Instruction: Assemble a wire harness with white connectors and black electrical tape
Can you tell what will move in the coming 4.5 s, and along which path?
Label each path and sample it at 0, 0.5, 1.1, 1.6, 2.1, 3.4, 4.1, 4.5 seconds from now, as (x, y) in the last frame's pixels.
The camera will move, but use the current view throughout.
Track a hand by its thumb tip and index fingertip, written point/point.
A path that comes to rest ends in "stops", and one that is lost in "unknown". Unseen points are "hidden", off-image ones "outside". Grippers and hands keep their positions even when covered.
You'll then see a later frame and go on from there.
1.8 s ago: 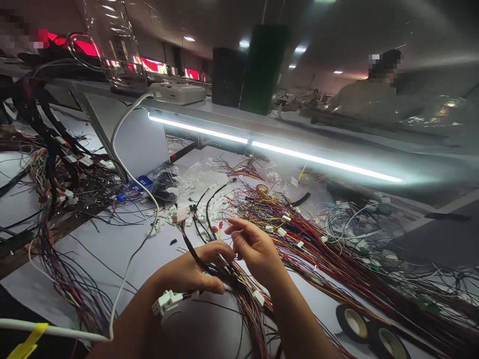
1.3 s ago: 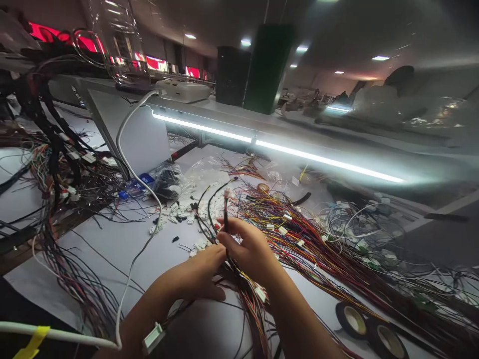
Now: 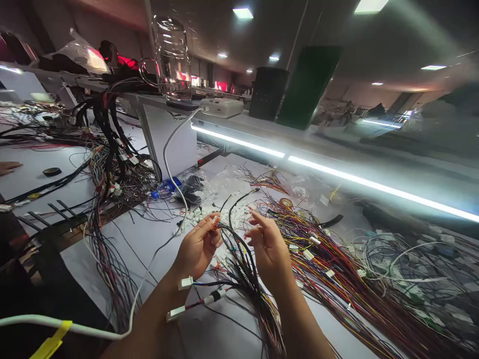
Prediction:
left hand: (214, 220)/(218, 216) (221, 227)/(226, 223) (221, 229)/(227, 226) (222, 228)/(226, 225) (217, 228)/(222, 220) (224, 230)/(227, 225) (226, 231)/(234, 227) (227, 232)/(236, 230)
right hand: (255, 231)/(252, 215) (243, 240)/(235, 233) (247, 240)/(238, 242) (246, 242)/(237, 244) (243, 245)/(237, 246) (242, 248)/(240, 250) (234, 254)/(229, 255) (243, 245)/(236, 244)

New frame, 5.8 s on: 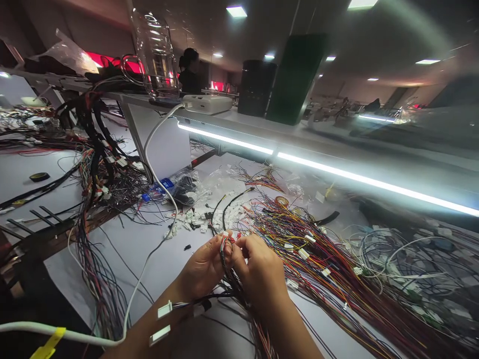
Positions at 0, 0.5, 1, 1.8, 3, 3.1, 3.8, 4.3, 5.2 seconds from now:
multicolored wire harness with white connectors: (236, 287) (236, 287) (237, 288) (237, 289) (235, 298) (237, 296) (240, 286) stops
left hand: (223, 239)/(230, 235) (225, 244)/(230, 235) (228, 248)/(229, 236) (225, 249)/(226, 238) (226, 243)/(235, 241) (224, 241)/(233, 238) (223, 256)/(227, 230) (230, 256)/(224, 228) (229, 253)/(228, 230)
right hand: (237, 247)/(237, 254) (241, 247)/(241, 253) (243, 247)/(243, 254) (235, 249)/(233, 255) (237, 273)/(232, 265) (236, 268)/(233, 264) (238, 252)/(235, 257) (234, 249)/(230, 253) (232, 251)/(232, 258)

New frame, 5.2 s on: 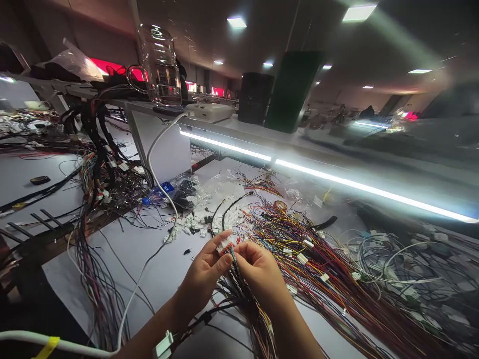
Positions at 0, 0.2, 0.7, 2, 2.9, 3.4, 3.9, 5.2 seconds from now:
multicolored wire harness with white connectors: (239, 291) (240, 291) (240, 291) (239, 293) (241, 291) (239, 296) (237, 296) (235, 300)
left hand: (228, 257)/(228, 234) (228, 259)/(228, 235) (230, 260)/(230, 237) (226, 245)/(234, 251) (224, 242)/(231, 253) (222, 244)/(229, 255) (216, 242)/(229, 255) (223, 248)/(230, 261)

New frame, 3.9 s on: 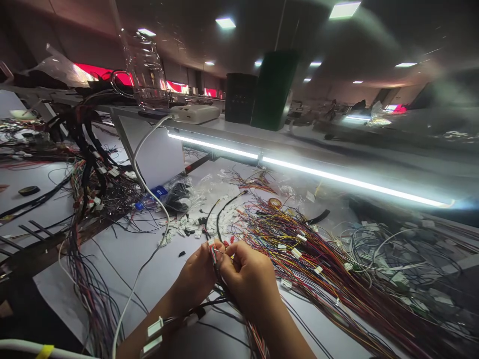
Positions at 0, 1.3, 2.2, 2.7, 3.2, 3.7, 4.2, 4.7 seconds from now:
multicolored wire harness with white connectors: (229, 294) (226, 298) (227, 297) (229, 292) (225, 302) (233, 314) (260, 328) (266, 330)
left hand: (207, 243)/(220, 254) (213, 248)/(221, 260) (216, 250)/(222, 259) (209, 246)/(216, 252) (210, 238)/(215, 233) (233, 252)/(241, 249) (250, 250)/(251, 241) (254, 256)/(252, 244)
right hand: (223, 257)/(226, 265) (224, 259)/(220, 267) (226, 255)/(222, 262) (226, 254)/(220, 258) (217, 253)/(211, 263) (235, 261)/(228, 274) outside outside

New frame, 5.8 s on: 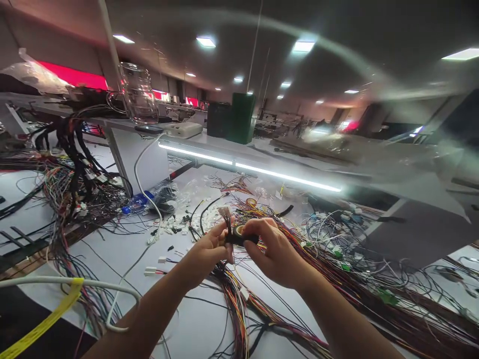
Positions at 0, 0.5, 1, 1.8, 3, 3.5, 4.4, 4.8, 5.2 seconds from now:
multicolored wire harness with white connectors: (225, 274) (238, 276) (232, 277) (229, 276) (202, 270) (212, 263) (223, 271) (225, 279) (224, 273)
black electrical tape roll: hidden (346, 322) (308, 282) (250, 231) (198, 245) (191, 247) (211, 245) (219, 257) (203, 256)
black electrical tape roll: (245, 234) (290, 267) stops
left hand: (233, 252)/(235, 220) (231, 228)/(232, 217) (233, 233)/(235, 220) (235, 235)/(240, 224) (207, 245)/(216, 235) (202, 226)/(207, 224) (212, 228)/(218, 230) (211, 224)/(215, 223) (210, 219)/(215, 216)
right hand: (252, 243)/(245, 235) (342, 308)/(329, 302) (320, 292)/(315, 280) (251, 239)/(250, 242) (211, 246)/(212, 232) (205, 260)/(200, 261) (213, 242)/(216, 232) (219, 250)/(219, 239) (219, 248)/(219, 235)

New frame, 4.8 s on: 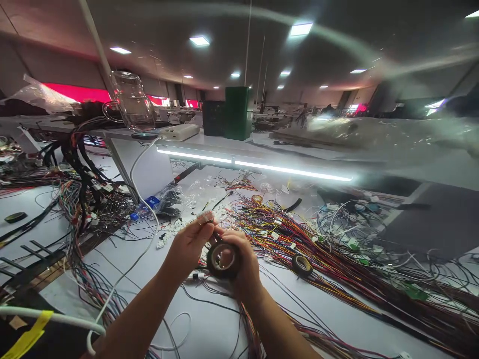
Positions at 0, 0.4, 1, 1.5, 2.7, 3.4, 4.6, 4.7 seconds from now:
multicolored wire harness with white connectors: (231, 282) (231, 275) (228, 272) (231, 280) (232, 286) (231, 290) (237, 298) (239, 292)
black electrical tape roll: (224, 259) (207, 259) (236, 241) (213, 257) (213, 264) (214, 267) (232, 267) (245, 263)
left hand: (213, 226)/(218, 224) (212, 221)/(217, 217) (213, 223)/(220, 225) (221, 231)/(223, 239) (220, 235)/(223, 243) (222, 235)/(224, 243) (223, 247)/(226, 254) (221, 248)/(226, 256)
right hand: (223, 253)/(223, 241) (224, 249)/(224, 236) (234, 237)/(233, 234) (227, 251)/(229, 236) (231, 280)/(221, 268) (213, 271)/(212, 256) (236, 269)/(237, 257) (243, 262)/(243, 255)

